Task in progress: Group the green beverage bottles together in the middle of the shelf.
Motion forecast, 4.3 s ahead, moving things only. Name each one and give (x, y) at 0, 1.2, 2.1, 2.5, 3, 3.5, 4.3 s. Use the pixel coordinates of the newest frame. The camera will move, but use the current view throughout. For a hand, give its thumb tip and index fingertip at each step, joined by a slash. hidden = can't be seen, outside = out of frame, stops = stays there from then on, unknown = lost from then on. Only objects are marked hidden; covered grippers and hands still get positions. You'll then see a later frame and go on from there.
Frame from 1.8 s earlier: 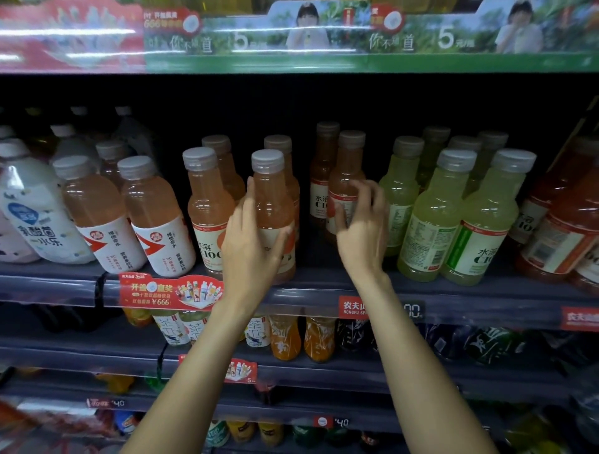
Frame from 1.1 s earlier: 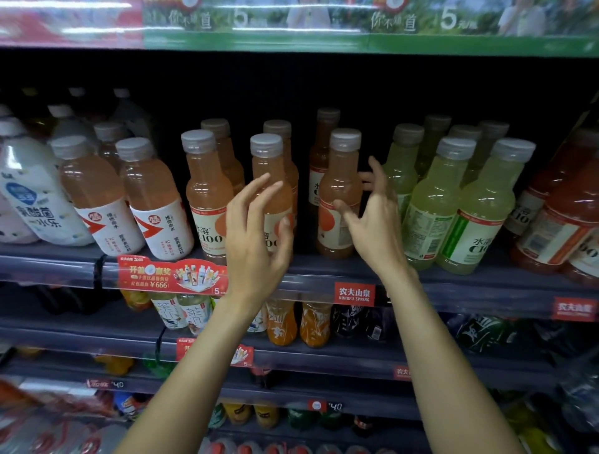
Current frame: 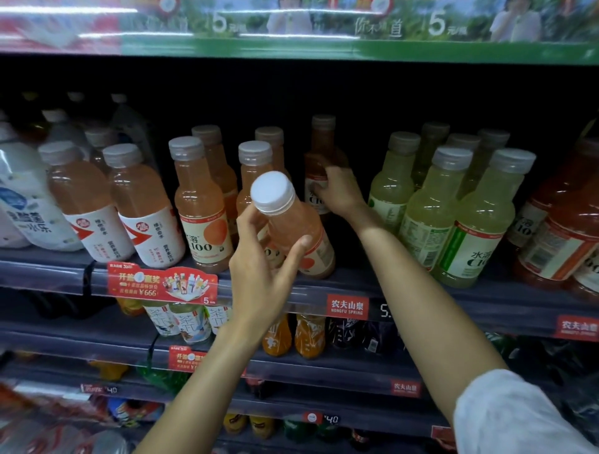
peach-colored C100 drink bottle: (297, 229) (303, 223) (323, 213) stops
peach-colored C100 drink bottle: (324, 167) (326, 184) (328, 138) (329, 137) (338, 179) stops
green C100 drink bottle: (431, 212) (431, 212) (431, 212) (431, 212) (431, 212) (431, 212) (412, 216)
left hand: (311, 233)/(266, 197) (318, 222)/(272, 182) (327, 236)/(305, 177) (333, 235)/(307, 185) (263, 253)/(251, 229) (402, 254)/(395, 208) (430, 240)/(388, 198)
right hand: (312, 182)/(310, 160) (316, 200)/(339, 167) (330, 173)/(332, 163) (337, 172)/(333, 161) (310, 241)/(345, 203) (416, 267)/(432, 238) (423, 268)/(432, 228)

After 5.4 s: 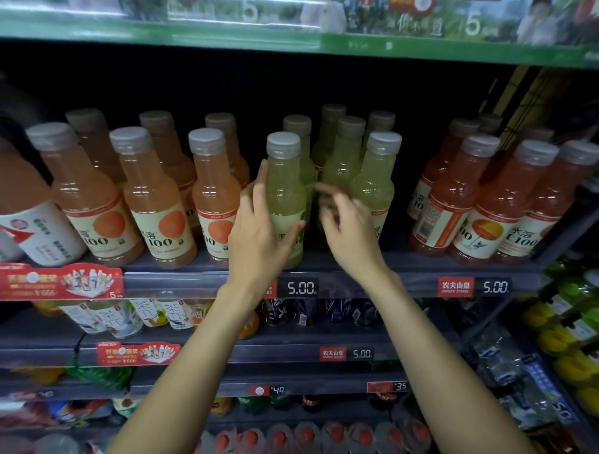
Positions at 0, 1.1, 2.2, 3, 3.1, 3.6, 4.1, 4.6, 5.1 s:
green C100 drink bottle: (304, 166) (300, 167) (299, 170) (293, 129) (298, 163) stops
green C100 drink bottle: (373, 192) (373, 192) (373, 192) (373, 192) (373, 192) (370, 196) (350, 198) stops
green C100 drink bottle: (343, 166) (343, 166) (343, 166) (343, 166) (343, 166) (343, 166) (343, 166) (343, 166) (358, 127)
left hand: (304, 219)/(259, 162) (298, 222)/(257, 164) (299, 222)/(258, 165) (301, 223)/(262, 168) (297, 222)/(262, 174) (352, 209)/(337, 166) (363, 212)/(336, 145) stops
right hand: (325, 207)/(318, 182) (294, 162)/(306, 142) (294, 162)/(309, 140) (303, 168)/(303, 144) (318, 183)/(318, 155) (346, 225)/(391, 188) (330, 230)/(369, 192) (360, 156)/(361, 141) (351, 152)/(356, 143)

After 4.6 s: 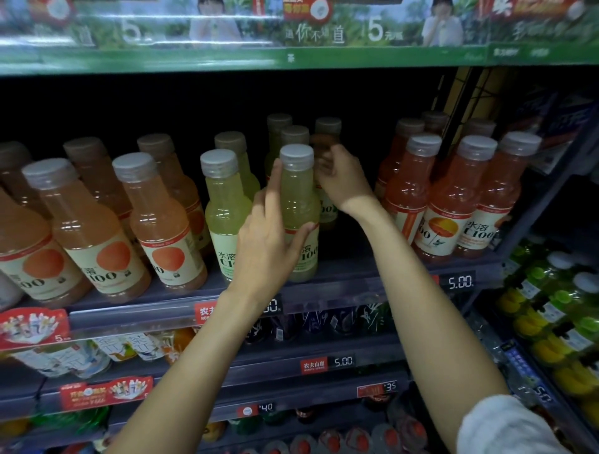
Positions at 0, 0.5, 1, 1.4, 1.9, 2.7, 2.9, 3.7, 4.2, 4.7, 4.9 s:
green C100 drink bottle: (299, 212) (299, 213) (299, 212) (300, 212) (332, 210) (341, 210) (341, 209) (340, 209) (334, 210) (297, 211) (298, 210)
green C100 drink bottle: (295, 138) (296, 138) (344, 198) (351, 197) (368, 182) stops
green C100 drink bottle: (277, 147) (277, 147) (277, 147) (277, 147) (277, 147) (280, 164) (281, 166) (296, 181) (295, 181) (288, 137) (288, 137)
left hand: (314, 222)/(274, 162) (313, 221)/(272, 159) (312, 221)/(274, 163) (318, 230)/(278, 162) (333, 200)/(312, 155) (289, 179)/(288, 141) (287, 197)/(289, 162) (306, 165)/(271, 142) (294, 183)/(271, 151) (308, 209)/(275, 168) (308, 207)/(275, 167)
right hand: (309, 165)/(310, 150) (300, 162)/(305, 152) (352, 172)/(361, 126) (340, 189)/(364, 130) (319, 238)/(354, 191) (315, 223)/(360, 195) (316, 222)/(361, 190) (318, 223)/(361, 188) (313, 234)/(357, 187) (325, 184)/(317, 158) (305, 169)/(314, 154)

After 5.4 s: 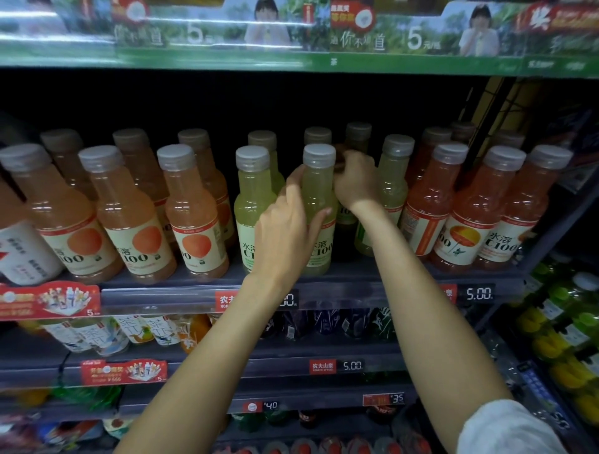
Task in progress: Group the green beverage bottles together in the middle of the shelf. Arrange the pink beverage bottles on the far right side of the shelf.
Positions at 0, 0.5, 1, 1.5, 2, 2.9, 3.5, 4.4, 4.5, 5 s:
green C100 drink bottle: (388, 190) (388, 190) (383, 194) (381, 209) (411, 217) (403, 215) (398, 213) (381, 211) stops
green C100 drink bottle: (353, 173) (352, 176) (352, 176) (352, 176) (363, 171) (372, 179) (377, 178) (417, 158) stops
left hand: (327, 207)/(296, 169) (331, 204)/(297, 168) (333, 207)/(300, 172) (330, 210)/(298, 175) (364, 179)/(368, 139) (380, 152)/(364, 131) (362, 182)/(365, 149) (332, 217)/(349, 191) (329, 218)/(349, 191) (349, 223)/(358, 202)
right hand: (326, 166)/(327, 164) (353, 162)/(353, 149) (362, 196)/(416, 163) (364, 208)/(411, 188) (390, 223)/(442, 195) (384, 219)/(434, 188) (379, 218)/(423, 183) (366, 226)/(414, 173) (366, 226)/(413, 172) (377, 226)/(417, 184)

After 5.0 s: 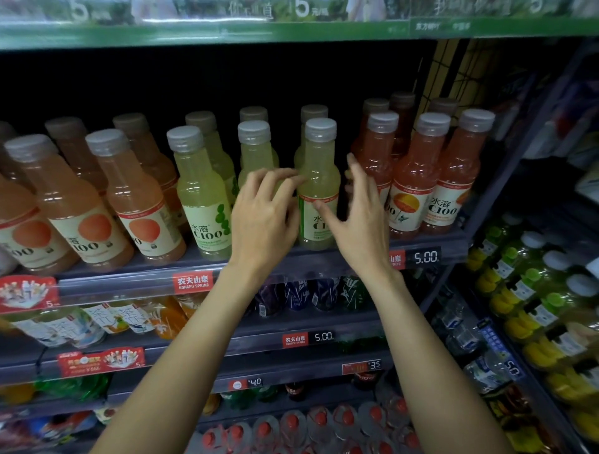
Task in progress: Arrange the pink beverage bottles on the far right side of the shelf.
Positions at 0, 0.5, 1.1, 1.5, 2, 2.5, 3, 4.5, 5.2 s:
pink-red C100 drink bottle: (457, 172) (457, 172) (457, 172) (458, 169) (471, 171) (471, 170) (469, 171) (474, 170) (474, 170)
pink-red C100 drink bottle: (416, 176) (416, 176) (398, 164) (403, 154) (400, 161) (400, 161) (400, 161) (405, 160) (386, 153)
pink-red C100 drink bottle: (442, 108) (442, 108) (442, 108) (442, 108) (442, 108) (442, 108) (454, 135) (438, 152) (438, 152)
left hand: (289, 197)/(297, 176) (413, 191)/(422, 150) (389, 188)/(396, 145) (439, 185)/(439, 139) (462, 172)/(462, 145) (451, 172)/(449, 150) (447, 151)/(444, 114) (415, 173)/(420, 148) (419, 176)/(419, 123)
right hand: (316, 198)/(352, 155) (445, 190)/(469, 166) (398, 205)/(424, 166) (447, 187)/(492, 161) (468, 192)/(507, 156) (454, 182)/(499, 163) (451, 190)/(500, 163) (439, 186)/(449, 166) (408, 209)/(413, 194)

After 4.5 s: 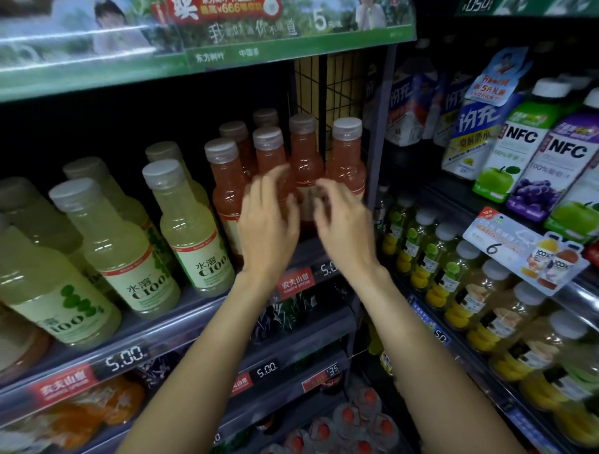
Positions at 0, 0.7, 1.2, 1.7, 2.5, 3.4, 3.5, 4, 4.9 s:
pink-red C100 drink bottle: (276, 183) (261, 176) (262, 176) (262, 176) (262, 176) (264, 177) (263, 178) (299, 193) (297, 193)
pink-red C100 drink bottle: (306, 170) (306, 170) (313, 165) (313, 160) (321, 157) (293, 157) stops
left hand: (287, 194)/(284, 169) (299, 192)/(283, 140) (317, 165)/(295, 135) (324, 153)/(293, 131) (357, 198)/(318, 168) (265, 233)/(241, 188) (273, 242)/(245, 195) (277, 231)/(263, 194) (251, 175)/(246, 143)
right hand: (317, 200)/(320, 178) (301, 226)/(303, 208) (342, 224)/(335, 217) (347, 223)/(348, 205) (350, 222)/(362, 185) (262, 213)/(278, 159) (250, 206)/(276, 151) (288, 226)/(317, 177) (278, 218)/(299, 180)

